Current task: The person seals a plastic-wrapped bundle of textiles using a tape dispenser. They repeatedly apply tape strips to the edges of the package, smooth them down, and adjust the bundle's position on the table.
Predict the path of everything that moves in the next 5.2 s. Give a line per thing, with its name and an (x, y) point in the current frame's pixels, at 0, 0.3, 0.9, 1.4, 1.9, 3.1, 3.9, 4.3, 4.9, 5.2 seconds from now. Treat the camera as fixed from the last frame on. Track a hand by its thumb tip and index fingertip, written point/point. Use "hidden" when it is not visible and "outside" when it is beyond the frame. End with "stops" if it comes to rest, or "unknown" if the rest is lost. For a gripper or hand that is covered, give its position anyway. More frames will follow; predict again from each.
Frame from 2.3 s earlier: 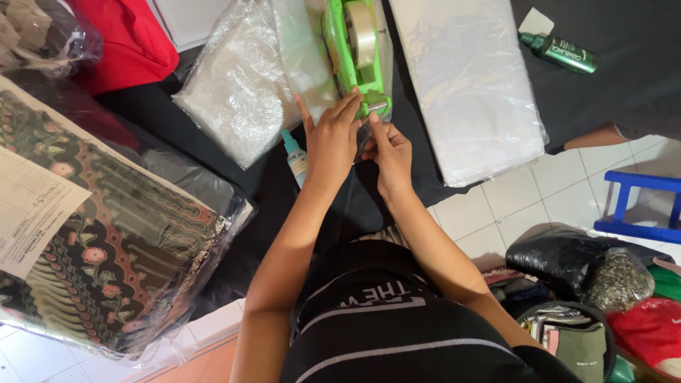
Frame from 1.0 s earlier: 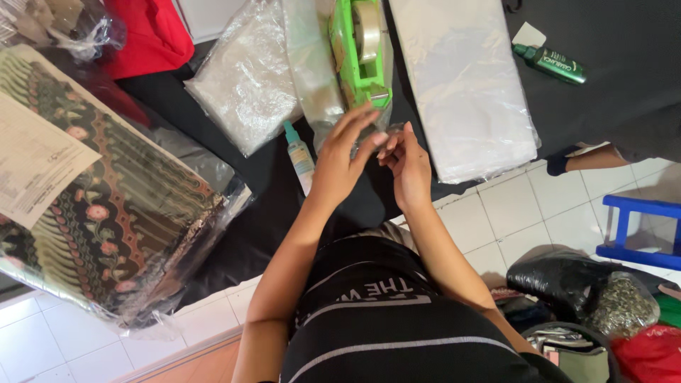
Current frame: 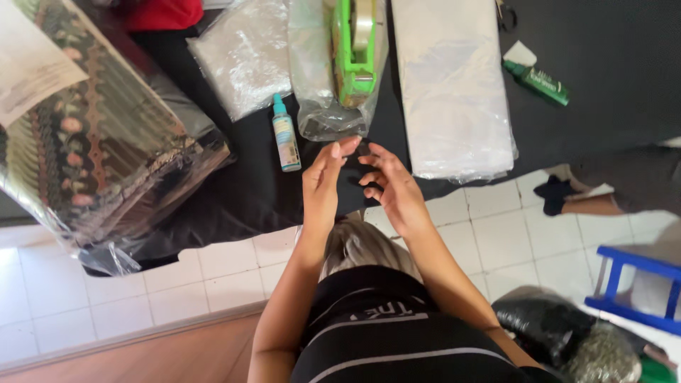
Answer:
plastic-wrapped dark floral batik bundle: (75, 112) (75, 112) (75, 112) (75, 112) (77, 159) (101, 156) (130, 135) (133, 129) (111, 143) (109, 144)
strip of clear tape: (362, 147) (332, 171) (216, 245) (141, 238) (92, 229) (148, 238) (156, 223) (104, 224) hidden hidden
left hand: (338, 151)/(353, 142) (318, 177)/(313, 165) (159, 264)/(118, 263) (92, 274)/(79, 275) (82, 291)/(74, 287) (121, 247)/(112, 244) (155, 203)/(160, 205) (165, 197)/(166, 200) stops
right hand: (389, 163)/(374, 155) (351, 173)/(347, 175) (234, 243)/(236, 239) (164, 273)/(149, 238) (106, 263)/(94, 229) (164, 258)/(157, 236) (170, 243)/(163, 223) (116, 245)/(112, 236) (103, 234)/(100, 227) (101, 231)/(98, 226)

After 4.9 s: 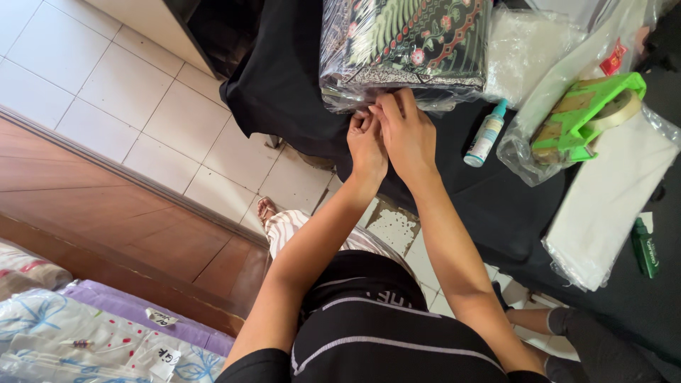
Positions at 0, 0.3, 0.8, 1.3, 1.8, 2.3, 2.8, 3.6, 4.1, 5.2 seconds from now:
plastic-wrapped dark floral batik bundle: (404, 40) (405, 40) (406, 38) (409, 38) (408, 37) (405, 41) (399, 41) (404, 41) (405, 38) (432, 10)
left hand: (375, 113)/(368, 113) (375, 112)/(367, 114) (377, 112)/(369, 115) (379, 109)/(369, 112) (380, 110)/(369, 112) (376, 111)/(367, 113) (378, 109)/(370, 112) (353, 128)/(340, 122) (326, 124)/(313, 114) (367, 77)/(344, 38)
right hand: (374, 107)/(383, 101) (373, 102)/(383, 99) (373, 98)/(385, 98) (375, 90)/(458, 71) (381, 93)/(485, 62) (375, 106)/(442, 70) (367, 105)/(424, 49) (364, 105)/(422, 61) (364, 96)/(457, 73) (474, 98)/(485, 75)

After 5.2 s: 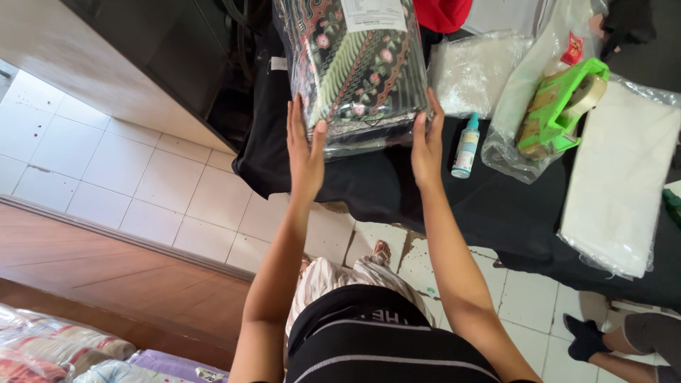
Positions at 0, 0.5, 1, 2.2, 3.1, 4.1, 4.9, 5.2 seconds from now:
plastic-wrapped dark floral batik bundle: (356, 59) (364, 66) (368, 67) (364, 86) (369, 93) (400, 120) (431, 100) (511, 44)
left hand: (320, 125)/(296, 100) (337, 152)/(287, 132) (302, 122)/(283, 92) (403, 65)/(415, 25) (359, 98)/(312, 67) (337, 115)/(327, 95) (378, 91)/(369, 60) (466, 9)/outside
right hand: (421, 115)/(429, 93) (435, 131)/(441, 103) (355, 177)/(368, 149) (467, 107)/(486, 75) (467, 55)/(454, 51) (474, 147)/(471, 123) (541, 116)/(519, 90) (636, 57)/(609, 36)

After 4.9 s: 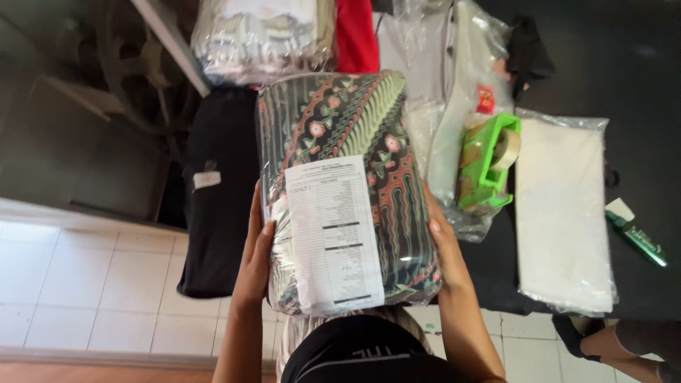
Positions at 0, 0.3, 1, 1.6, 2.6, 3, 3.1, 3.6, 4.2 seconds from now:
plastic-wrapped dark floral batik bundle: (346, 191) (408, 124) (430, 47) (451, 51) (471, 5) stops
plastic-wrapped white and beige textile bundle: (266, 32) (266, 32) (266, 32) (266, 32) (266, 32) outside outside (285, 4) (300, 72)
left hand: (271, 221)/(263, 185) (341, 122)/(331, 90) (405, 122)/(405, 55) (433, 93)/(449, 27) (285, 113)/(265, 93) (266, 72)/(221, 49) (261, 72)/(222, 50) (259, 90)/(228, 71) (268, 180)/(243, 167)
right hand: (433, 217)/(417, 179) (504, 143)/(483, 114) (515, 72)/(542, 59) (448, 95)/(487, 58) (323, 104)/(344, 62) (307, 74)/outside (309, 74)/(320, 5) (318, 90)/(333, 32) (346, 177)/(354, 131)

